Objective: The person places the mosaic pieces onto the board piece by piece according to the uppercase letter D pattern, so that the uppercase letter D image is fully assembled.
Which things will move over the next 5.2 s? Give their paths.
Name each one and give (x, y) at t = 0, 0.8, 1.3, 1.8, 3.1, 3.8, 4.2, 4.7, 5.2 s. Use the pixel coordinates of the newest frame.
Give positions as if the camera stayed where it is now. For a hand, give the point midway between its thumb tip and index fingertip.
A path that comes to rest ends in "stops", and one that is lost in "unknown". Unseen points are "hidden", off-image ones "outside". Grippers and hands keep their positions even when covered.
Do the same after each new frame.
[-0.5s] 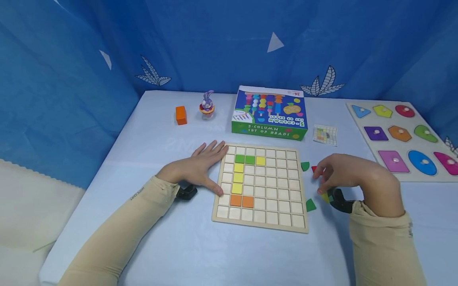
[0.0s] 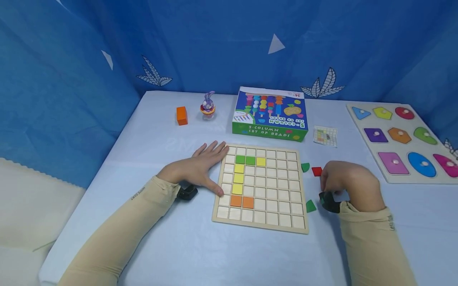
yellow quarter-circle tile: (322, 190) (318, 179) (306, 176) (285, 183) (265, 198) (262, 203) stops
right hand: (327, 196) (319, 186) (303, 182) (287, 185) (267, 201) (264, 208) (262, 208) (260, 208) (263, 199)

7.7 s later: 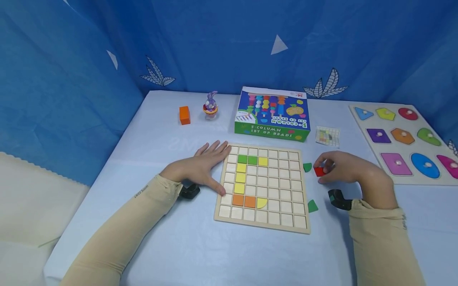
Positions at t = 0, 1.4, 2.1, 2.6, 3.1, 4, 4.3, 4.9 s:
red square tile: (319, 171) (319, 170) (282, 178) (276, 182) stops
right hand: (318, 177) (315, 176) (281, 184) (276, 186) (275, 188) (304, 169) (317, 167) (308, 171)

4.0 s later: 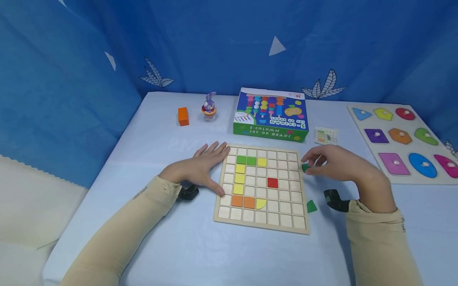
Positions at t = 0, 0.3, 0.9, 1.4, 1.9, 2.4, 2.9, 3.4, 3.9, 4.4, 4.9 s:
right hand: (303, 170) (315, 168) (307, 171) (310, 173) (308, 174) (308, 174) (307, 164) (304, 165) (300, 168) (305, 167) (312, 171)

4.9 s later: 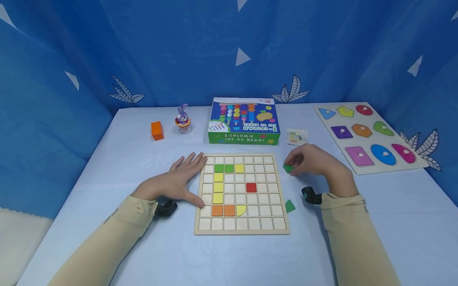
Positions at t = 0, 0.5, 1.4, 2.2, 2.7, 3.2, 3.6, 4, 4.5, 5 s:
green quarter-circle tile: (288, 168) (285, 170) (284, 170) (251, 176) stops
green quarter-circle tile: (290, 206) (290, 206) (290, 206) (290, 206) (290, 206) (290, 206) (290, 206) (290, 206) (293, 200) (290, 186)
right hand: (288, 171) (282, 170) (282, 172) (249, 180) (249, 179) (258, 181) (293, 209) (291, 211) (294, 203) (290, 188)

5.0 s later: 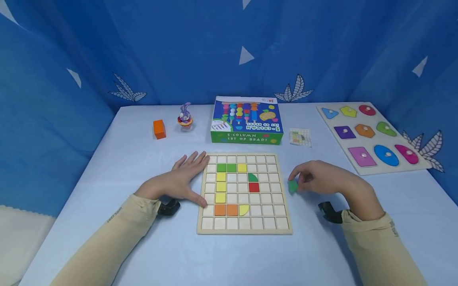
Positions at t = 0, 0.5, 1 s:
right hand: (293, 188) (287, 180) (286, 183)

